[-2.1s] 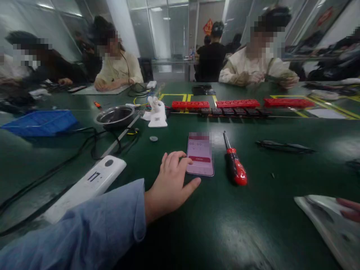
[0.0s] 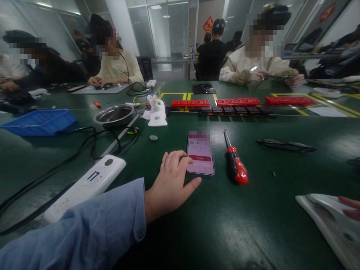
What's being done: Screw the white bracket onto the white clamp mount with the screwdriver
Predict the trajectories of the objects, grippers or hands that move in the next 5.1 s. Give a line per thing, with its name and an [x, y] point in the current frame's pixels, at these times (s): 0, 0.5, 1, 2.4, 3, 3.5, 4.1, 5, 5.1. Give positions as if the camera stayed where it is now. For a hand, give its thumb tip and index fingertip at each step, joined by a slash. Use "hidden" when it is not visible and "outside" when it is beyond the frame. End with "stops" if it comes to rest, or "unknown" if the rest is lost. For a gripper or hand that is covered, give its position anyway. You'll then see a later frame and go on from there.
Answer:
white clamp mount: [334, 224] [334, 224] [334, 224] outside outside [231, 243] [231, 245] [211, 251] [210, 249]
white forked bracket: hidden hidden outside [151, 187] [133, 176] stops
round metal washer: hidden hidden hidden hidden hidden hidden [244, 248] [260, 212] [260, 212]
left hand: [198, 178]/[193, 163] [198, 178]/[194, 164] [196, 173]/[191, 158] [146, 205]/[154, 186] outside/[177, 204] [223, 261]/[224, 200] [215, 249]/[223, 200] [196, 246]/[208, 199] [194, 244]/[207, 198]

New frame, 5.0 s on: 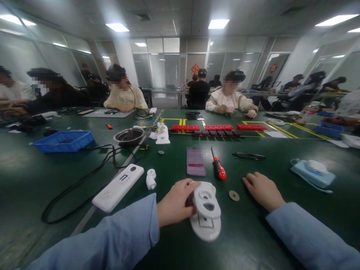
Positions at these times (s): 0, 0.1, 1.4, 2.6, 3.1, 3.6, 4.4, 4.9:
white clamp mount: [206, 209] [205, 209] hidden [207, 214] [206, 213] [206, 212] [209, 202] [207, 203]
white forked bracket: [151, 178] [151, 178] [150, 171] hidden hidden [205, 180] [201, 169] [203, 169]
round metal washer: [234, 196] [234, 196] [234, 196] [234, 196] [234, 196] [223, 192] [202, 184] [204, 186]
right hand: [243, 180]/[247, 186] [244, 196]/[250, 203] [142, 169]/[144, 166] [204, 185]/[195, 184] [224, 166]/[208, 166] [227, 195]/[230, 194] [208, 187]/[205, 185] [233, 178]/[232, 176]

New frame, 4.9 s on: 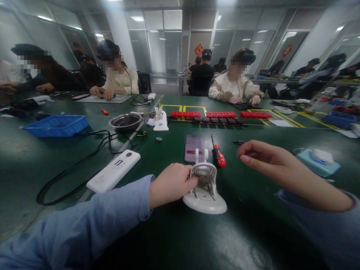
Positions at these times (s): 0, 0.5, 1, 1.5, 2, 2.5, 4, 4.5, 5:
white clamp mount: [204, 190] [205, 188] [204, 184] [202, 181] [202, 182] [203, 182] [199, 178] [203, 178] [203, 181]
white forked bracket: [201, 156] [202, 156] [199, 155] [197, 152] [196, 153] [196, 152] [192, 155] stops
red and black screwdriver: [217, 153] [217, 153] [217, 153] [217, 153] [217, 153] [217, 153] hidden outside outside
left hand: [196, 178]/[195, 184] [196, 178]/[194, 184] [195, 176]/[193, 182] [191, 175]/[189, 182] [194, 177]/[194, 179] [203, 185]/[205, 174] [202, 182]/[202, 170] [202, 183]/[203, 171] [201, 183]/[202, 173]
right hand: [234, 165]/[234, 162] [237, 196]/[239, 201] [236, 188]/[238, 192] [195, 177]/[196, 178] [200, 171]/[194, 156] [199, 174]/[194, 157] unknown

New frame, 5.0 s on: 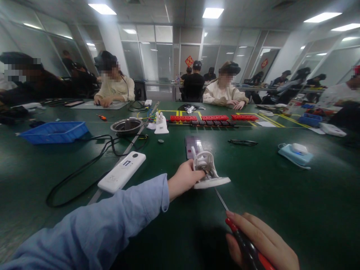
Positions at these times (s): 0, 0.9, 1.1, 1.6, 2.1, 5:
left hand: [206, 173]/[206, 166] [206, 176]/[207, 165] [207, 174]/[207, 164] [206, 172]/[206, 163] [205, 171]/[205, 164] [203, 166]/[204, 161]
right hand: [232, 234]/[226, 214] [231, 225]/[224, 209] [229, 223]/[223, 208] [230, 229]/[225, 210] [227, 229]/[221, 210] [229, 214]/[233, 219]

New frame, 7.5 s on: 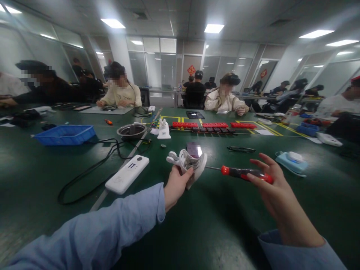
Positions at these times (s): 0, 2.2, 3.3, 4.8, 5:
white clamp mount: [193, 166] [193, 169] [209, 197] [285, 197] [285, 197]
white forked bracket: [173, 159] [178, 161] [209, 176] hidden [220, 180]
red and black screwdriver: [239, 173] [263, 179] [215, 158] stops
left hand: [192, 168]/[187, 161] [189, 167]/[193, 167] [196, 186]/[200, 163] [200, 192]/[204, 181] [218, 254]/[228, 245]
right hand: [249, 169]/[259, 155] [278, 176]/[277, 176] [202, 180]/[203, 169] [302, 157]/[318, 144] [214, 179]/[216, 164]

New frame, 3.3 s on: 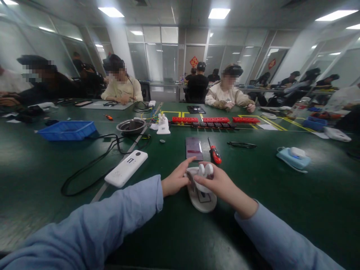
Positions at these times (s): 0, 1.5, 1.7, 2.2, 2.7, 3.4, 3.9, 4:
white clamp mount: [201, 192] [277, 193] [277, 193] [277, 193] [273, 194] [195, 192] [197, 186] [198, 186]
white forked bracket: [205, 171] hidden [216, 175] [155, 175] stops
left hand: [191, 181]/[197, 159] [196, 187]/[200, 176] [209, 245]/[219, 236] [207, 240]/[217, 227] [210, 232]/[222, 209] [194, 198]/[194, 163] [192, 191]/[193, 165] [191, 190]/[193, 164]
right hand: [196, 175]/[199, 165] [299, 152]/[318, 140] [209, 174]/[213, 159] [223, 173]/[223, 172] [274, 178]/[261, 174] [213, 170]/[207, 168] [202, 191]/[202, 191] [203, 192]/[203, 193]

